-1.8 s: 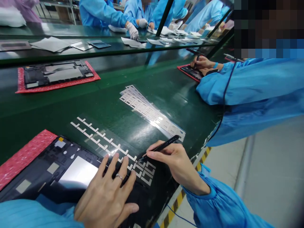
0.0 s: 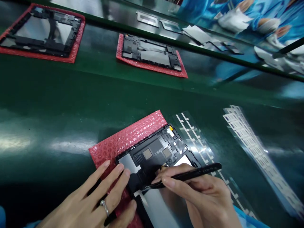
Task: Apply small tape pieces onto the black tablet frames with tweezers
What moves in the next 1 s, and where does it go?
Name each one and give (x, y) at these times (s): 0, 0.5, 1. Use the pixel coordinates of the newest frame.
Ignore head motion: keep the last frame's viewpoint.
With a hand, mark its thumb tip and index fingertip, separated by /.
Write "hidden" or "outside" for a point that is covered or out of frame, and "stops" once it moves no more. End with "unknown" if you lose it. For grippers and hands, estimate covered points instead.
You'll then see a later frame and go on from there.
black tweezers: (184, 176) (185, 176) (205, 177)
left hand: (120, 220)/(136, 202) (120, 215)/(136, 196) (123, 208)/(144, 194)
right hand: (163, 177)/(163, 178) (162, 176)/(163, 181) (178, 177)/(178, 176)

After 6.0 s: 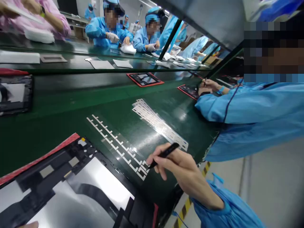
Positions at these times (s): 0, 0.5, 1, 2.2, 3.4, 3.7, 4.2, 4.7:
black tweezers: (164, 155) (164, 148) (169, 147) (76, 186) stops
black tablet frame on red bubble wrap: hidden (84, 184) (84, 184) (92, 207) (100, 193) stops
clear backing sheet with tape pieces: (119, 146) (119, 146) (119, 145) (109, 143) stops
small white tape piece: hidden hidden (149, 161) outside outside (46, 227) stops
right hand: (155, 158)/(153, 159) (154, 150)/(155, 152) (159, 148)/(161, 148) (65, 195)/(66, 197) (71, 195)/(68, 194) stops

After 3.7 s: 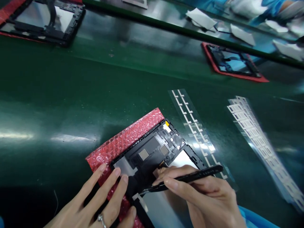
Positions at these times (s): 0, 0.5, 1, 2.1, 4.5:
black tweezers: (184, 179) (186, 180) (187, 181) (190, 186) (251, 40)
black tablet frame on red bubble wrap: (159, 177) (159, 178) (159, 177) (161, 179) (117, 24)
black tablet frame on red bubble wrap: (233, 62) (233, 62) (233, 62) (233, 62) (180, 52)
small white tape piece: (139, 198) (140, 198) (141, 199) (147, 200) hidden
left hand: (117, 217)/(136, 205) (116, 206)/(133, 198) (115, 206)/(137, 195) (126, 220)/(138, 193) outside
right hand: (166, 179)/(170, 179) (165, 177)/(168, 177) (165, 179)/(167, 180) (170, 186)/(171, 190) (218, 59)/(220, 55)

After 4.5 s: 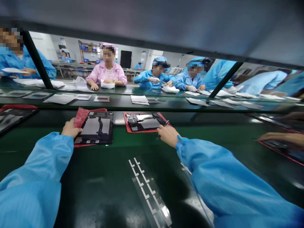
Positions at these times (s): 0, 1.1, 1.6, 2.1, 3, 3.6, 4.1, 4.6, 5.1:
black tweezers: (166, 124) (183, 208) (211, 202) outside outside hidden hidden hidden outside
black tablet frame on red bubble wrap: (94, 127) (53, 126) stops
black tablet frame on red bubble wrap: (145, 122) (122, 144) (124, 191) outside outside outside outside outside outside
clear backing sheet with tape pieces: (150, 193) outside (174, 216) (174, 216) (178, 214) outside (191, 223) (180, 215) (201, 226)
left hand: (83, 121)/(81, 119) (108, 137)/(109, 138) unknown
right hand: (156, 133)/(157, 131) outside/(164, 221) (206, 201)/(198, 203) outside outside unknown

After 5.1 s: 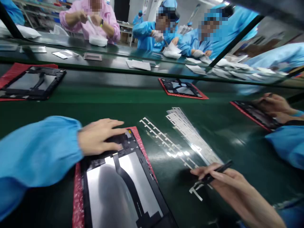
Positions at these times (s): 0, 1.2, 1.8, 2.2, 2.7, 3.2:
black tweezers: (215, 174) (121, 157) (122, 157) stops
black tablet frame on red bubble wrap: (121, 187) (137, 182) stops
small white tape piece: (195, 191) (97, 176) stops
left hand: (120, 148)/(130, 134) (92, 208)/(101, 189) (93, 205)/(102, 185) (92, 206)/(99, 187) (95, 202)/(100, 184) (92, 194)/(103, 181)
right hand: (208, 167)/(205, 171) (115, 161)/(113, 161) (115, 161)/(113, 162) (116, 161)/(113, 161) (116, 161)/(113, 161) (115, 164)/(111, 161)

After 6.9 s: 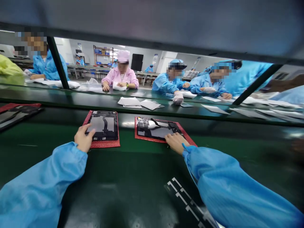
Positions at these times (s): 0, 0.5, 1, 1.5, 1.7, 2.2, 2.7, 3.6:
black tweezers: hidden (147, 128) (174, 154) (232, 207) (204, 172) (197, 171) (217, 188) outside
black tablet frame on red bubble wrap: (103, 127) (94, 131) stops
black tablet frame on red bubble wrap: (161, 130) (148, 137) outside outside outside outside outside outside
clear backing sheet with tape pieces: (190, 204) (190, 204) (190, 204) (190, 204) outside (206, 224) outside outside
small white tape piece: hidden hidden hidden hidden hidden (176, 181) (188, 193) outside
left hand: (96, 126)/(94, 123) (145, 135)/(147, 137) (104, 209)/(107, 206) unknown
right hand: (164, 142)/(165, 139) (149, 149)/(149, 147) outside (209, 203)/(215, 211) (189, 168)/(190, 177) (184, 164)/(185, 171) (204, 181)/(208, 186) outside

